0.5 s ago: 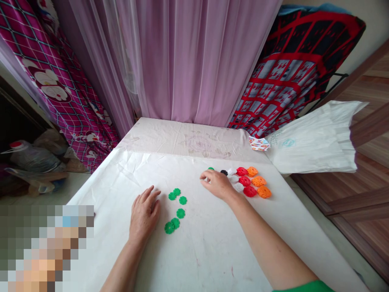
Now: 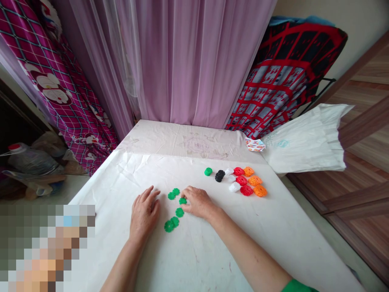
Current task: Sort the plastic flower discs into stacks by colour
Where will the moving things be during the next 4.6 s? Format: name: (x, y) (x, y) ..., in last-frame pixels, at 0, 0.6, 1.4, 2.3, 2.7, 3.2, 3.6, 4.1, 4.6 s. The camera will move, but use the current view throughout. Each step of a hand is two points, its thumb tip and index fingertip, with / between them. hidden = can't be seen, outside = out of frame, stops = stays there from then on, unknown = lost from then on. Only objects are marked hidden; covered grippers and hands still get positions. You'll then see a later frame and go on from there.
green flower disc: (182, 201) (209, 168) (208, 170) hidden hidden hidden hidden hidden hidden
green flower disc: (176, 191) (176, 191) (176, 192) (209, 169) (209, 169) (208, 170) hidden hidden hidden
green flower disc: (171, 195) (171, 195) (171, 195) (171, 195) (171, 195) (175, 193) (209, 168) stops
right hand: (183, 206)/(181, 200) (210, 171)/(210, 167) (179, 196)/(174, 189) (211, 171)/(209, 167) (196, 178)/(194, 180) (176, 196)/(175, 192) (211, 170)/(209, 166) (207, 171)/(204, 169) (185, 213)/(180, 205)

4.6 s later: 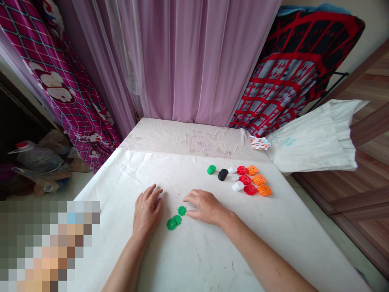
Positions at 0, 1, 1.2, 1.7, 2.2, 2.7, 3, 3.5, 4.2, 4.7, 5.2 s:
green flower disc: (182, 211) (200, 202) (216, 170) (211, 168) (212, 168) hidden hidden hidden hidden hidden hidden
green flower disc: (177, 220) (183, 182) (184, 181) (184, 181) (184, 181) (210, 166) (213, 166) (212, 168) hidden hidden hidden
green flower disc: (171, 225) (179, 184) (181, 182) (181, 182) (181, 182) (181, 182) (181, 182) (181, 182) (211, 167) stops
right hand: (187, 211)/(182, 204) (203, 203)/(200, 200) (216, 174)/(215, 170) (214, 169)/(212, 163) (185, 185)/(183, 178) (209, 169)/(208, 165) (214, 168)/(213, 164) (186, 183)/(184, 177) (210, 169)/(209, 162) (214, 184)/(207, 183) (210, 213)/(202, 211)

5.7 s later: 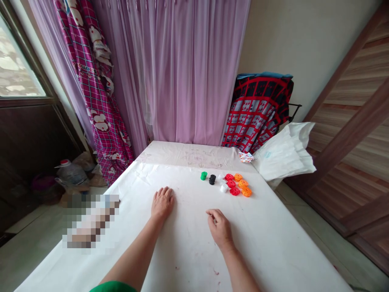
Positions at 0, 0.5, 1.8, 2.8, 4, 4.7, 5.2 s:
stack of green discs: (204, 176) (204, 176) hidden (159, 193) hidden hidden hidden
stack of black discs: (212, 179) (212, 179) (175, 191) (167, 188) hidden hidden hidden
stack of white discs: (224, 188) (224, 188) (183, 213) (186, 214) hidden hidden hidden
stack of red discs: (229, 178) (229, 178) (203, 174) hidden hidden hidden hidden
stack of red discs: (235, 191) (235, 191) (182, 202) hidden hidden hidden hidden
stack of orange discs: (243, 185) (243, 185) (207, 185) hidden hidden hidden hidden
stack of orange discs: (247, 191) (247, 191) (212, 196) hidden hidden hidden hidden
left hand: (171, 196)/(171, 190) (176, 191)/(172, 183) (175, 200)/(171, 189) (176, 217)/(174, 197) (165, 188)/(162, 180) (173, 239)/(180, 210) (171, 185)/(167, 175)
right hand: (213, 215)/(207, 213) (264, 182)/(257, 183) (185, 182)/(183, 176) (184, 192)/(184, 180) (164, 194)/(165, 185) (216, 188)/(218, 182) (196, 174)/(198, 170)

